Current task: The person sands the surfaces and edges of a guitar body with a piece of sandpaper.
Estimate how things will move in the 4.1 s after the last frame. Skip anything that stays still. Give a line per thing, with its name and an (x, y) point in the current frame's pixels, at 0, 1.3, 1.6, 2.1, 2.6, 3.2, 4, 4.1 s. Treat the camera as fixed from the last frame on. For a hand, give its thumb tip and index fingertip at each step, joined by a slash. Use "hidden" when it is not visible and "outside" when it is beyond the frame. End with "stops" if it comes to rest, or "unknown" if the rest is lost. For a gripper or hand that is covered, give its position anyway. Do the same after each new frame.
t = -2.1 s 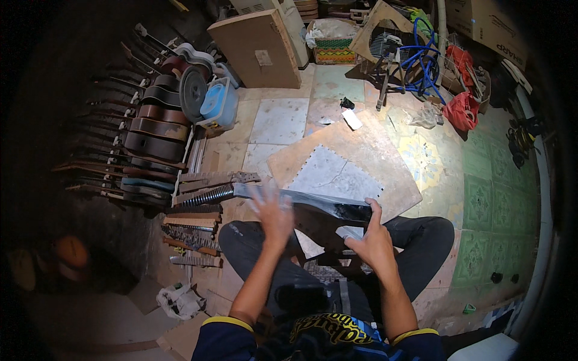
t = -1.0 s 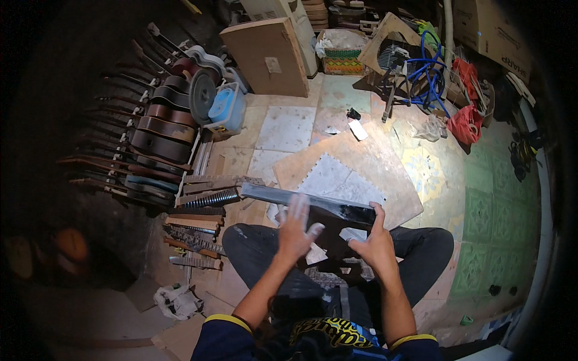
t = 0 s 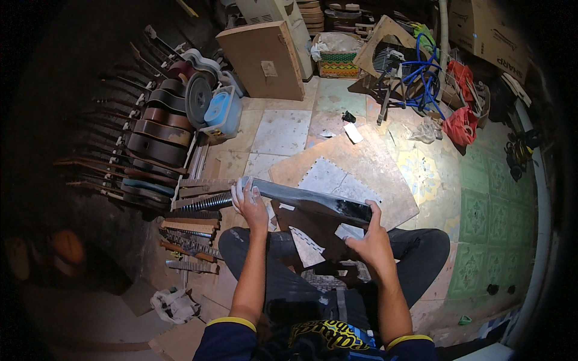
black guitar body: (310, 203) (303, 204) (302, 206) (310, 208) (329, 204) (328, 207) (309, 211) (309, 212)
folded gray sandpaper: (349, 232) (349, 236) (347, 237) (359, 239) (387, 234) (387, 235) (351, 234) (351, 234)
left hand: (263, 190)/(253, 179) (333, 232)/(317, 197) (239, 198)/(233, 194) (249, 185)/(245, 182) (280, 182)/(270, 182) (270, 184)/(271, 179) (304, 208)/(297, 200) (310, 211)/(301, 201)
right hand: (350, 239)/(371, 201) (349, 242)/(371, 203) (347, 246)/(367, 206) (359, 245)/(378, 207) (386, 238)/(404, 206) (388, 239)/(406, 207) (354, 239)/(371, 200) (353, 239)/(369, 200)

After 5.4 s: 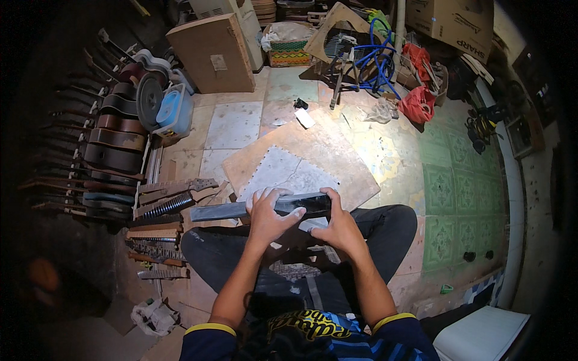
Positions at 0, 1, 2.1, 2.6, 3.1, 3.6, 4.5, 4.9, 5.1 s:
black guitar body: (264, 208) (263, 208) (287, 208) (289, 210) (291, 210) (289, 209) (284, 198) stops
folded gray sandpaper: (312, 225) (314, 225) (337, 190) (340, 194) (366, 177) (367, 181) (358, 173) (335, 193) (353, 180)
left hand: (300, 211)/(288, 195) (302, 219)/(291, 196) (328, 200)/(324, 177) (328, 204)/(329, 181) (333, 207)/(331, 182) (330, 205)/(327, 180) (323, 191)/(315, 168) (324, 197)/(318, 173) (325, 198)/(320, 172)
right hand: (314, 230)/(326, 189) (315, 230)/(327, 189) (334, 205)/(341, 185) (337, 204)/(348, 184) (360, 180)/(370, 168) (361, 185)/(372, 171) (341, 181)/(358, 173) (324, 209)/(333, 185) (346, 185)/(357, 166)

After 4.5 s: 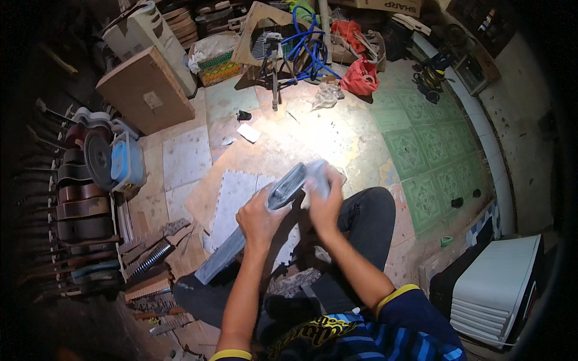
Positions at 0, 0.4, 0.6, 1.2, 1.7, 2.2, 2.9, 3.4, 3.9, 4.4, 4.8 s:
folded gray sandpaper: (317, 177) (298, 207) (313, 187) (301, 205) (320, 185) (329, 171) (307, 202) (323, 178) (329, 172) (330, 181) (326, 189)
left hand: (287, 205)/(272, 186) (290, 211)/(275, 189) (292, 212)/(278, 188) (293, 216)/(281, 192) (296, 213)/(284, 191) (302, 213)/(289, 190) (296, 214)/(284, 192) (298, 214)/(285, 191) (299, 212)/(286, 190) (300, 215)/(286, 192) (297, 216)/(282, 193)
right hand: (302, 191)/(317, 176) (293, 226)/(294, 200) (308, 194)/(313, 172) (300, 220)/(300, 195) (312, 197)/(318, 174) (321, 184)/(327, 165) (303, 214)/(307, 189) (315, 187)/(323, 166) (319, 178)/(326, 159) (325, 187)/(330, 168) (323, 197)/(328, 176)

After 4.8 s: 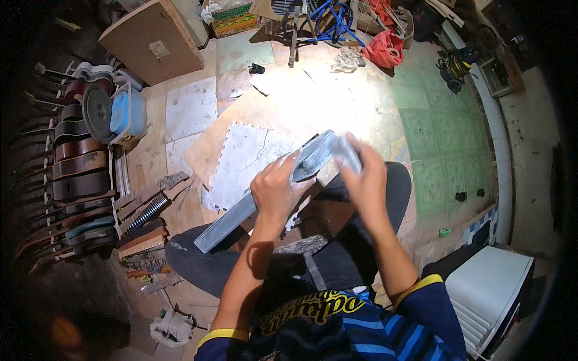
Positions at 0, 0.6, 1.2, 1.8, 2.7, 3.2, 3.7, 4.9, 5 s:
folded gray sandpaper: (346, 153) (341, 167) (350, 151) (355, 140) (342, 167) (349, 150) (353, 138) (345, 138) (323, 174)
left hand: (308, 178)/(297, 151) (308, 180)/(298, 153) (311, 179)/(301, 151) (312, 179)/(302, 152) (311, 182)/(300, 155) (312, 180)/(302, 153) (315, 184)/(306, 158) (313, 182)/(304, 155) (309, 181)/(300, 154)
right hand: (341, 162)/(349, 140) (341, 159)/(350, 139) (343, 158)/(353, 138) (347, 143)/(354, 126) (338, 175)/(347, 152) (343, 156)/(353, 136) (344, 143)/(352, 126) (335, 148)/(345, 128) (313, 184)/(324, 161)

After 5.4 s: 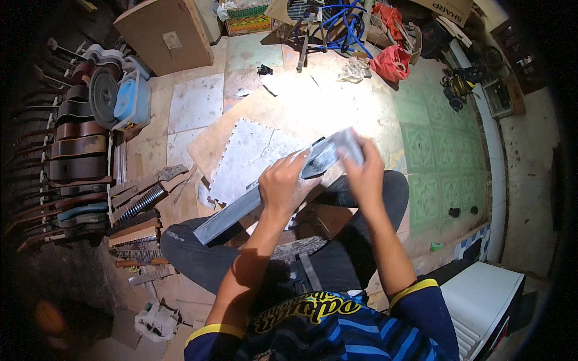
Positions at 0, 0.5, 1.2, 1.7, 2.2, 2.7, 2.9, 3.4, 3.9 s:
folded gray sandpaper: (349, 146) (337, 168) (355, 137) (353, 153) (331, 174) (327, 177) (349, 153) (351, 147) (339, 157)
right hand: (339, 153)/(350, 136) (330, 174)/(343, 152) (349, 144)/(359, 130) (347, 153)/(356, 136) (329, 176)/(339, 155) (323, 186)/(332, 164) (339, 163)/(350, 143) (342, 153)/(352, 136) (333, 166)/(341, 145)

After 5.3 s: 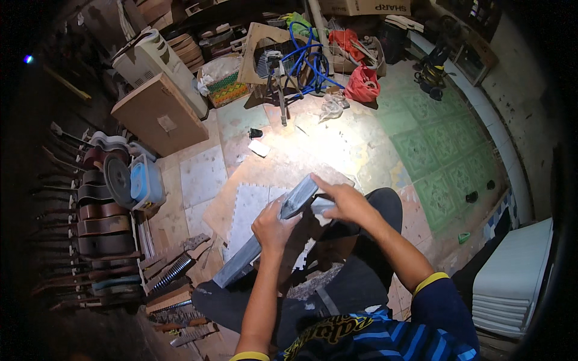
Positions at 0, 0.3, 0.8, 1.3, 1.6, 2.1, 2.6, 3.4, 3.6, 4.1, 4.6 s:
black guitar body: (265, 234) (265, 232) (259, 227) (261, 222) (260, 223) (258, 224) (265, 235) (270, 238) stops
folded gray sandpaper: (322, 209) (319, 207) (318, 195) (318, 174) (311, 180) (314, 180) (318, 193) (314, 202) (310, 212) (316, 192) (327, 181)
left hand: (296, 214)/(282, 196) (294, 213)/(281, 195) (289, 202)/(272, 188) (286, 207)/(271, 188) (286, 208)/(272, 188) (285, 209)/(271, 186) (299, 221)/(286, 196) (303, 221)/(291, 198) (306, 220)/(292, 198) (307, 216)/(293, 194) (309, 217)/(295, 194)
right hand: (323, 219)/(308, 179) (320, 218)/(313, 176) (316, 201)/(321, 173) (298, 192)/(307, 174) (294, 193)/(307, 178) (298, 192)/(310, 182) (316, 199)/(319, 177) (315, 209)/(315, 187) (312, 218)/(310, 197) (313, 204)/(314, 179) (321, 194)/(325, 171)

